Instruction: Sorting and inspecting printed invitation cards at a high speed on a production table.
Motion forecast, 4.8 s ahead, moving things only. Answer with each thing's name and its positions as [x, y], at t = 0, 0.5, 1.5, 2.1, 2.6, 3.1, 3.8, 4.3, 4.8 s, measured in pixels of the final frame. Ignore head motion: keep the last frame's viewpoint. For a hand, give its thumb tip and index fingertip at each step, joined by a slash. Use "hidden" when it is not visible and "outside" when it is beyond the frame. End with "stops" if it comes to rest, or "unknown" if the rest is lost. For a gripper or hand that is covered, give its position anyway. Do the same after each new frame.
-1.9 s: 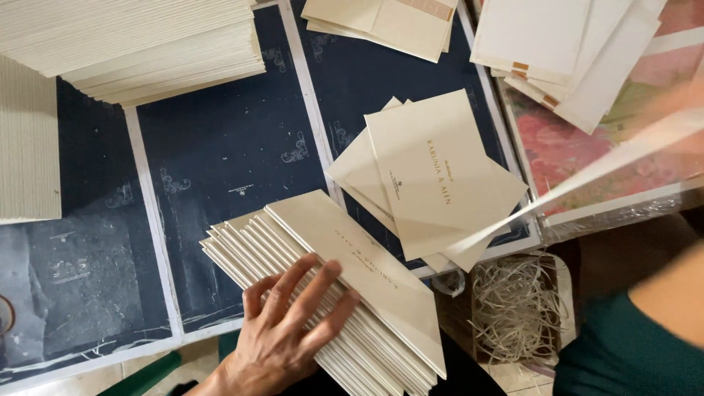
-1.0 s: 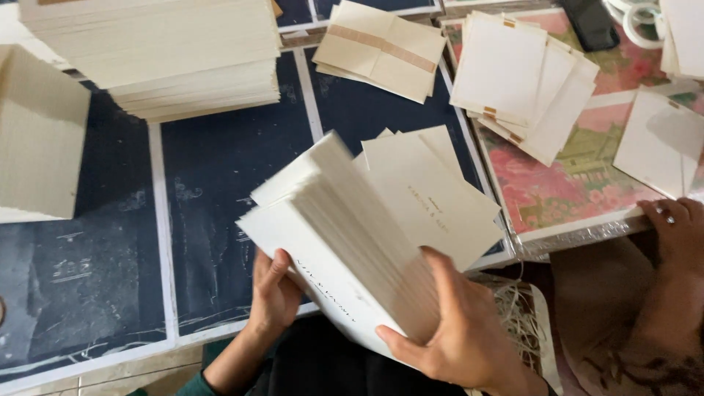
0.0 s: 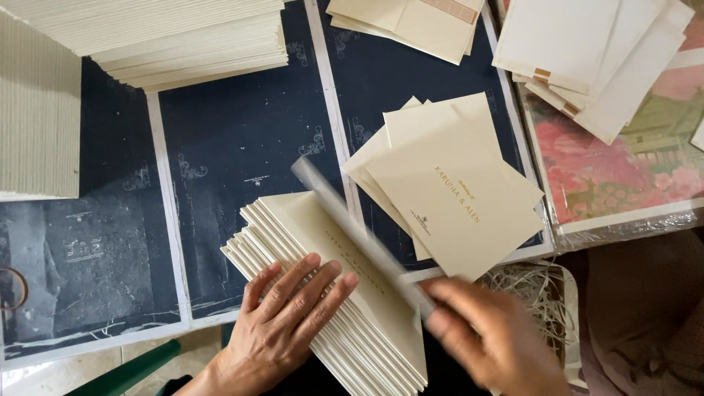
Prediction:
stack of cream invitation cards: [330, 291] [325, 288] [331, 287] [332, 292] [322, 294] [330, 296] [326, 306] [304, 334] [303, 355]
left hand: [315, 313]/[348, 276] [319, 306]/[347, 270] [315, 316]/[335, 296] [319, 294]/[360, 273] [305, 294]/[347, 259] [302, 295]/[354, 259] [321, 310]/[334, 290] [310, 355]/[334, 337] [298, 368]/[299, 335]
right hand: [431, 315]/[417, 290] [411, 326]/[398, 297] [515, 239]/[507, 225] [390, 284]/[379, 262] [399, 272]/[384, 247] [578, 151]/[586, 121] outside/[688, 236] [441, 248]/[426, 219] [448, 280]/[433, 255]

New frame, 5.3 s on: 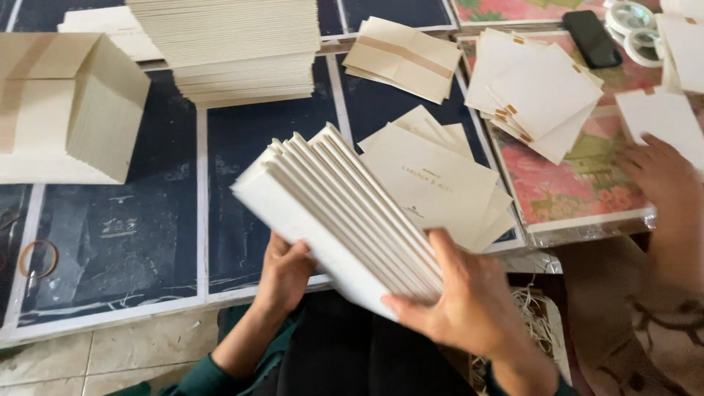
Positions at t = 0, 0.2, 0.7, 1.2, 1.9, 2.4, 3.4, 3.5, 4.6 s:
stack of cream invitation cards: [336, 220] [349, 227] [358, 228] [343, 241] [338, 243] [340, 241] [345, 237] [344, 238] [328, 256]
left hand: [305, 245]/[289, 215] [343, 263]/[320, 212] [364, 252]/[375, 211] [339, 245]/[362, 229] [325, 247]/[349, 236] [325, 239]/[361, 225] [347, 244]/[370, 220] [346, 247]/[370, 220] [324, 276]/[355, 242]
right hand: [382, 299]/[421, 246] [375, 269]/[387, 225] [415, 251]/[400, 239] [417, 281]/[417, 231] [483, 202]/[486, 183] [465, 222]/[458, 209] [401, 251]/[389, 241] [406, 248]/[391, 240] [464, 168]/[482, 173]

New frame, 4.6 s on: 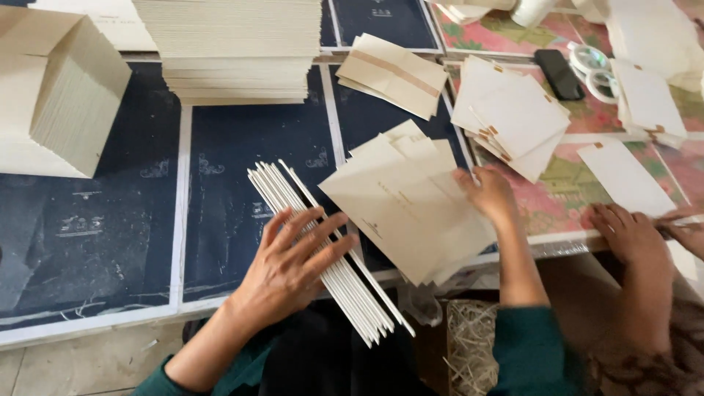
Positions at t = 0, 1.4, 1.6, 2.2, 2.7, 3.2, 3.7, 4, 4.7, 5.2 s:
stack of cream invitation cards: [324, 253] [305, 258] [319, 248] [316, 243] [315, 245] [327, 238] [314, 247] [308, 252] [321, 251] [330, 240]
left hand: [318, 276]/[355, 237] [301, 265]/[317, 249] [311, 248]/[339, 230] [323, 243]/[339, 227] [316, 248]/[336, 232] [334, 243]/[345, 228] [318, 249]/[334, 235] [311, 255]/[323, 246] [313, 258]/[323, 249] [344, 253]/[345, 229]
right hand: [452, 176]/[468, 182] [470, 199]/[465, 184] [379, 259]/[377, 238] [399, 249]/[388, 243] [380, 268]/[377, 232] [394, 252]/[390, 230] [419, 237]/[409, 233] [478, 196]/[475, 185] [468, 258]/[457, 243] [396, 271]/[377, 261]

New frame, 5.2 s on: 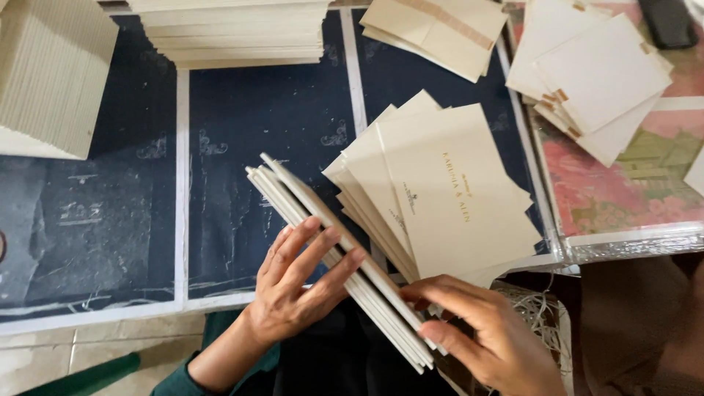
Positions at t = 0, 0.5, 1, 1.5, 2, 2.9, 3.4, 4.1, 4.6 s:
stack of cream invitation cards: [341, 267] [319, 281] [344, 263] [334, 271] [324, 279] [342, 259] [330, 271] [312, 292] [356, 259]
left hand: [357, 284]/[360, 254] [303, 291]/[327, 277] [354, 279]/[359, 258] [341, 276]/[354, 261] [319, 299]/[338, 269] [360, 299]/[352, 259] [343, 310]/[338, 271] [314, 323]/[311, 285] [341, 250]/[284, 190]
right hand: [423, 326]/[400, 296] [571, 221]/[563, 206] [477, 268]/[468, 247] [456, 301]/[432, 273] [504, 253]/[511, 222] [562, 254]/[554, 219] [582, 315]/[541, 280] [388, 387]/[388, 296] [478, 339]/[485, 289]

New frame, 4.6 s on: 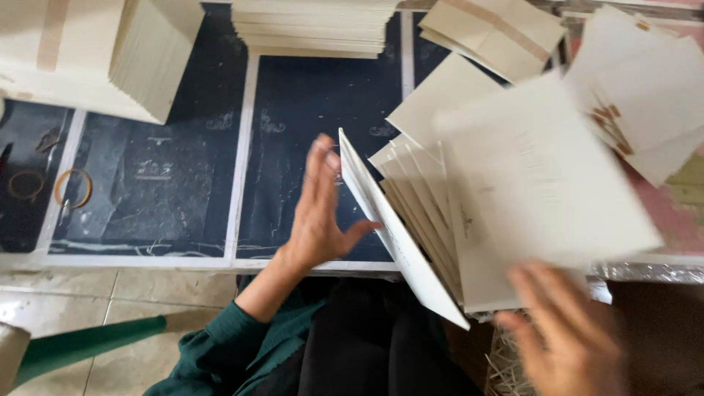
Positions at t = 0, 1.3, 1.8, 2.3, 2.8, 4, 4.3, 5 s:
loose pile of cream invitation cards: [473, 192] [526, 271] [531, 265] [438, 171] [437, 179] [438, 238] [404, 138] [318, 42]
left hand: [383, 223]/[342, 158] [512, 202]/[472, 157] [458, 252]/[449, 148] [367, 187]/[343, 89] [339, 198]/[340, 68] [434, 278]/[488, 222] [435, 185]/[442, 91] [282, 66]/[238, 26]
right hand: [508, 317]/[520, 272] [553, 339]/[570, 318] [544, 346]/[569, 299] [495, 239]/[570, 169] [477, 282]/[467, 244] [455, 190]/[423, 167] [442, 203]/[491, 134] [373, 75]/[391, 50]

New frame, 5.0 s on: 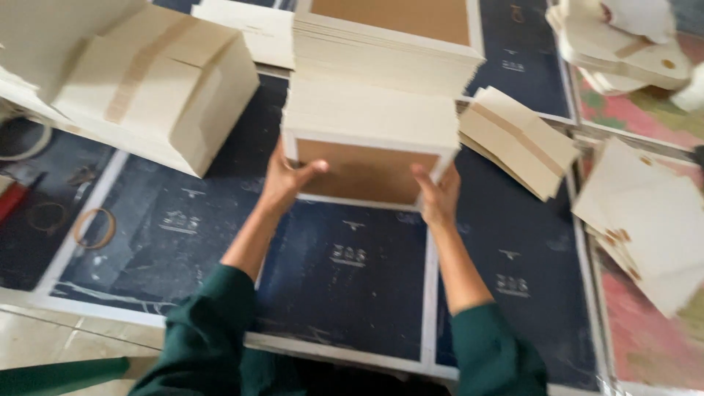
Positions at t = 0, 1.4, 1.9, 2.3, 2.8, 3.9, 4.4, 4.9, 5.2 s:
loose pile of cream invitation cards: [368, 143] [385, 149] stops
stack of white cards with gold tabs: [644, 220] [644, 220] [644, 220] [638, 200] [623, 186] outside [527, 304] [346, 261] [136, 249]
small red-handled cutter: hidden hidden hidden hidden [674, 246] outside [636, 322] [511, 302] hidden
right hand: [407, 170]/[426, 151] [445, 271]/[457, 254] [649, 271]/[643, 284] [685, 219]/[688, 252] [662, 209]/[675, 218] outside [495, 358]/[525, 324] [497, 308]/[513, 280] [517, 221]/[547, 203]

